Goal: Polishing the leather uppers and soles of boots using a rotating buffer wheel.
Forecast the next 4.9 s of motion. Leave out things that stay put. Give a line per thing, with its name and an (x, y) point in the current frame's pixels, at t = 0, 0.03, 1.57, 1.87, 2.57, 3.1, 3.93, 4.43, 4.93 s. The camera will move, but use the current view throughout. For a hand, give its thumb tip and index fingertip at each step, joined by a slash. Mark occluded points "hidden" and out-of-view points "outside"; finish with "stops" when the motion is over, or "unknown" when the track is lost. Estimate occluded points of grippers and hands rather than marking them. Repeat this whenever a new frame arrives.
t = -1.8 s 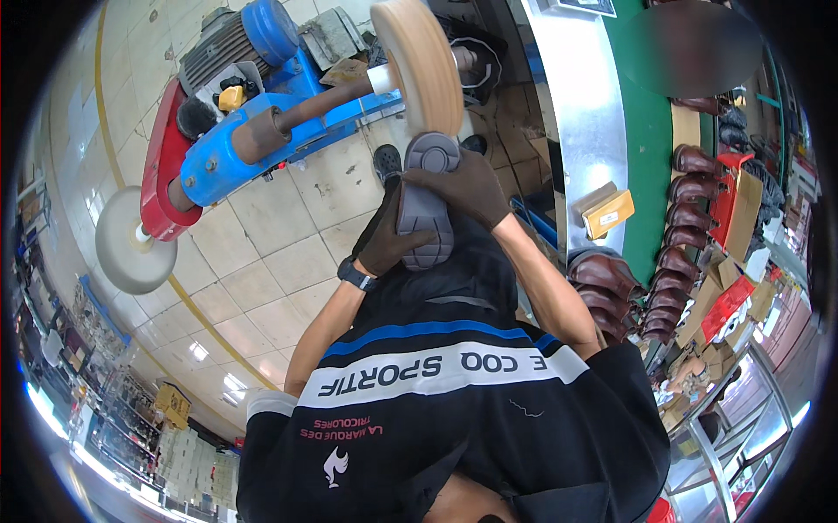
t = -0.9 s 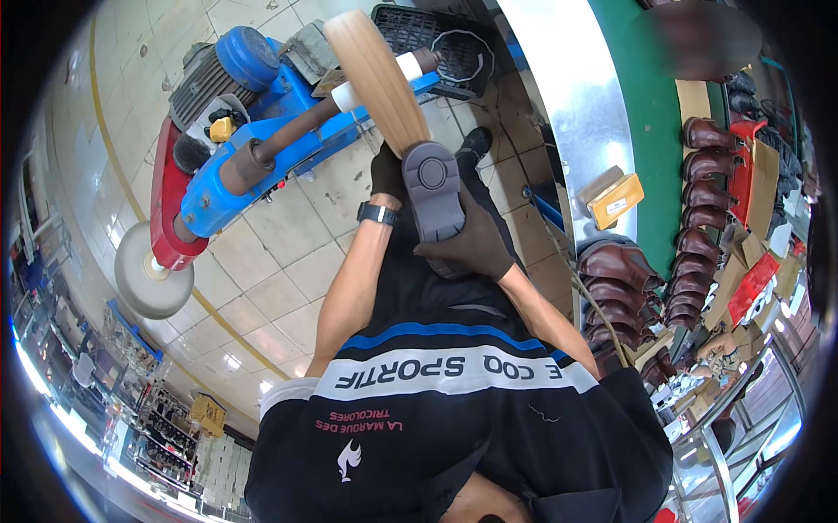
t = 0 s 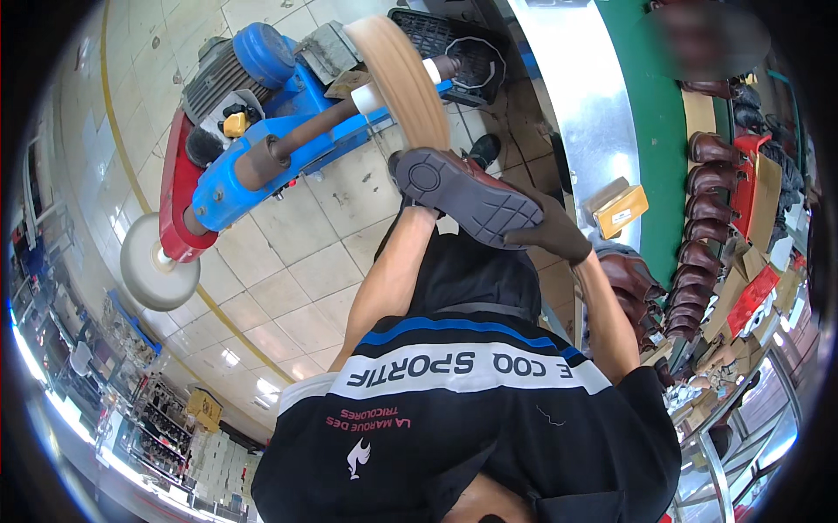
brown leather ankle boot: (467, 196) (468, 195) (421, 187) (427, 185) (430, 181) (434, 177) (391, 167) (413, 184) (504, 199)
left hand: (427, 147)/(440, 151) (429, 148)/(443, 152) (400, 152)/(405, 158) (393, 152)/(399, 160) (403, 177)/(413, 163) (420, 178)/(436, 161) (417, 182)/(436, 175) (418, 185)/(441, 176) (468, 226)/(466, 199)
right hand: (502, 244)/(499, 179) (504, 242)/(502, 181) (468, 205)/(471, 167) (470, 195)/(475, 165) (470, 185)/(472, 147) (445, 168)/(444, 119) (371, 141)/(349, 94) (419, 177)/(393, 125) (520, 216)/(553, 190)

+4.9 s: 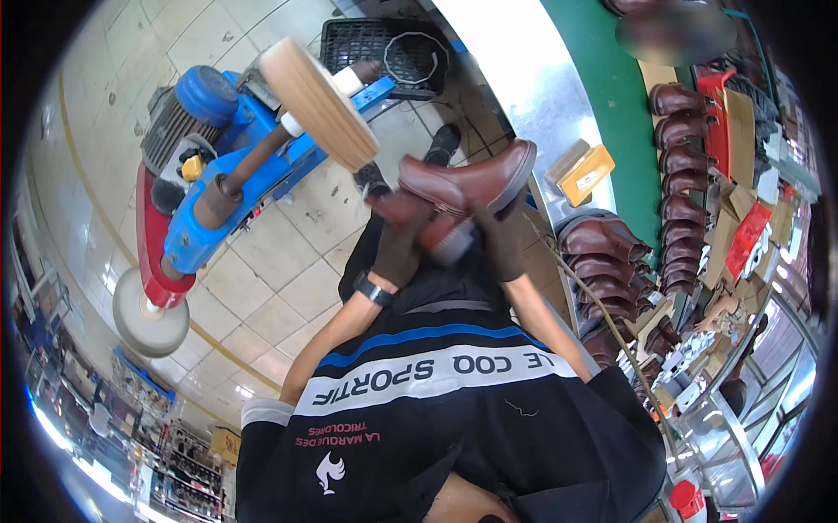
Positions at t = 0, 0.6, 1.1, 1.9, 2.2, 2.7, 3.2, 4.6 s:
brown leather ankle boot: (461, 190) (420, 223) (412, 170) (416, 208) (429, 203) (417, 210) (411, 204) (625, 163)
left hand: (429, 224)/(424, 197) (367, 167)/(402, 156) (346, 125)/(367, 113) (334, 155)/(376, 147) (348, 154)/(392, 149) (349, 163)/(386, 156) (356, 152)/(377, 143) (605, 159)/(597, 119)
right hand: (479, 204)/(511, 171) (456, 248)/(449, 227) (402, 208)/(400, 187) (435, 242)/(432, 230) (445, 253)/(446, 232) (440, 249)/(434, 208) (437, 239)/(428, 185) (611, 178)/(627, 166)

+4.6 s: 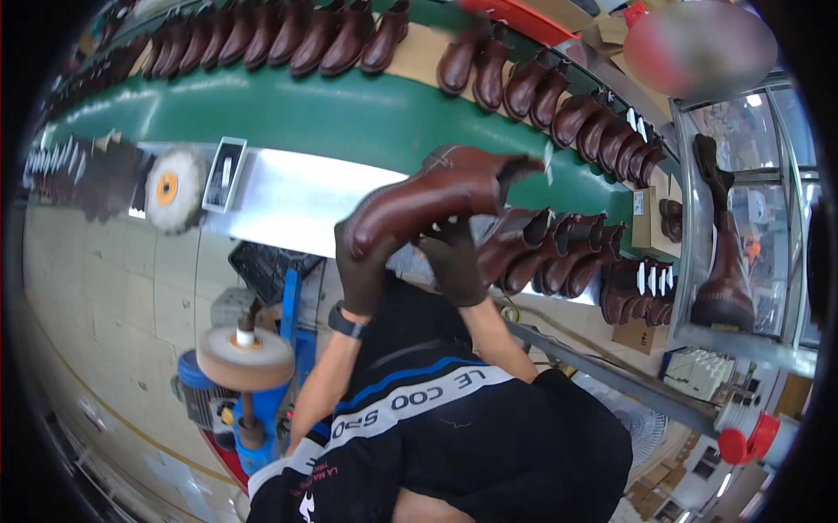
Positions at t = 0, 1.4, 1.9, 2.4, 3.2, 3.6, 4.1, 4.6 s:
brown leather ankle boot: (432, 199) (344, 44) stops
brown leather ankle boot: (460, 60) (352, 116) (363, 348) (351, 328) (355, 352) (330, 342) (323, 344) (328, 358)
left hand: (392, 240)/(366, 212) (327, 264)/(323, 248) (337, 358)/(347, 322) (328, 325)/(327, 321) (301, 360)/(315, 334) (287, 346)/(292, 323) (299, 334)/(295, 322) (312, 339)/(321, 322)
right hand: (422, 235)/(439, 195) (351, 140)/(358, 118) (423, 309)/(339, 335) (370, 345)/(358, 336) (389, 371)/(384, 361) (350, 355)/(347, 352) (350, 377)/(338, 355) (344, 383)/(315, 345)

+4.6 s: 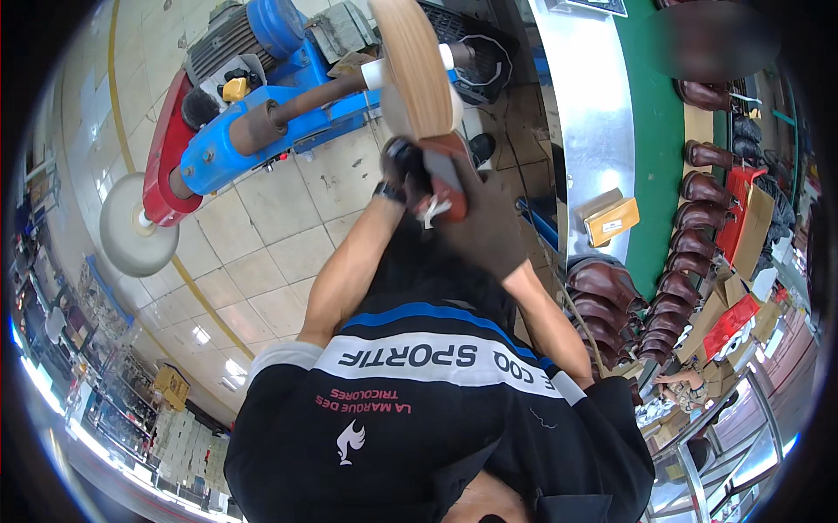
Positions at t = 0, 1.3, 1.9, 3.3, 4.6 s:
brown leather ankle boot: (435, 177) (388, 198) (463, 192) (460, 176) (405, 153)
left hand: (411, 137)/(436, 137) (384, 180)/(416, 172) (385, 128)/(436, 119) (367, 105)/(422, 108) (317, 137)/(335, 151)
right hand: (436, 220)/(463, 160) (407, 211)/(408, 177) (461, 257)/(478, 208) (449, 223)/(458, 202) (462, 122)/(441, 124)

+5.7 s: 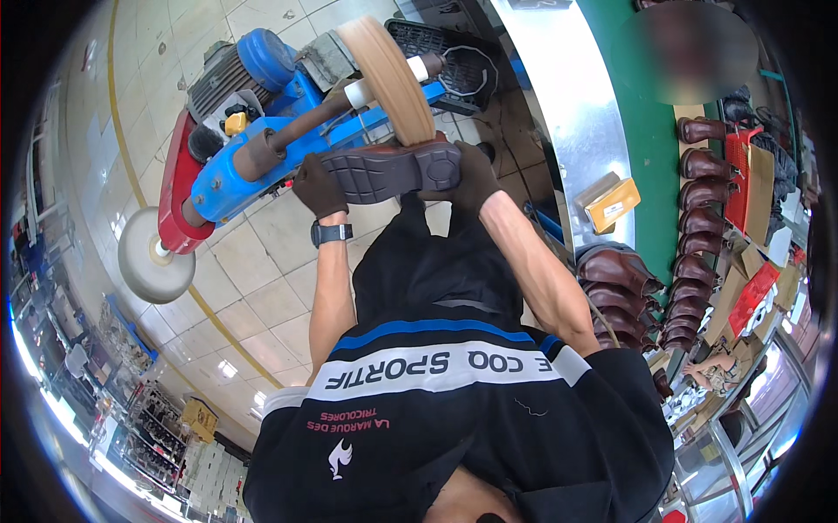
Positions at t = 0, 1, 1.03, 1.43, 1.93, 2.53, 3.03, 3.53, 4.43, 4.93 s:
brown leather ankle boot: (390, 171) (418, 195) (418, 194) (414, 197) (417, 200) (426, 200) (417, 174) (430, 180) (421, 184) (431, 165)
left hand: (308, 155)/(320, 172) (421, 248)/(395, 197) (421, 248)/(394, 198) (422, 246)/(395, 195) (400, 142)/(396, 132) (386, 126)/(408, 123) (375, 133)/(390, 134) (370, 137)/(392, 141) (411, 167)/(399, 149) (419, 148)/(406, 131)
right hand: (442, 150)/(427, 151) (401, 196)/(411, 168) (400, 197)/(412, 167) (396, 222)/(402, 190) (398, 212)/(405, 192) (423, 218)/(426, 166) (453, 207)/(446, 160) (469, 197)/(459, 166) (444, 173)/(448, 136) (446, 136)/(456, 105)

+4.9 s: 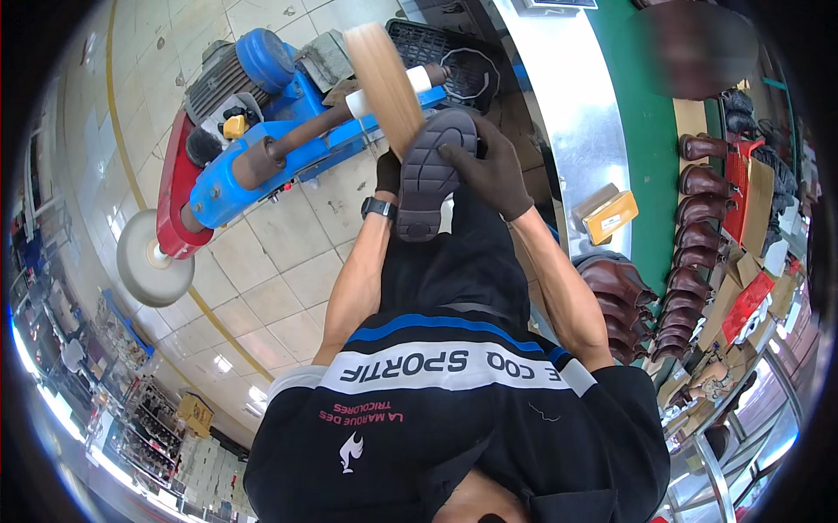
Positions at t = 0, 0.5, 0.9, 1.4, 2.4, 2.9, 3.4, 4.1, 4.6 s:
brown leather ankle boot: (429, 174) (405, 179) (404, 247) (453, 256) (448, 219) (397, 186) (412, 218) (584, 166) (589, 161)
left hand: (417, 154)/(405, 135) (415, 154)/(416, 136) (424, 206)/(430, 196) (366, 223)/(382, 214) (363, 149)/(414, 150) (382, 166)/(402, 158) (416, 191)/(428, 176) (514, 147)/(520, 130) (505, 105)/(521, 102)
right hand: (445, 150)/(457, 117) (396, 169)/(406, 126) (471, 248)/(449, 211) (500, 272)/(475, 252) (448, 245)/(443, 235) (410, 232)/(420, 173) (445, 252)/(444, 201) (646, 231)/(591, 219) (575, 295)/(649, 206)

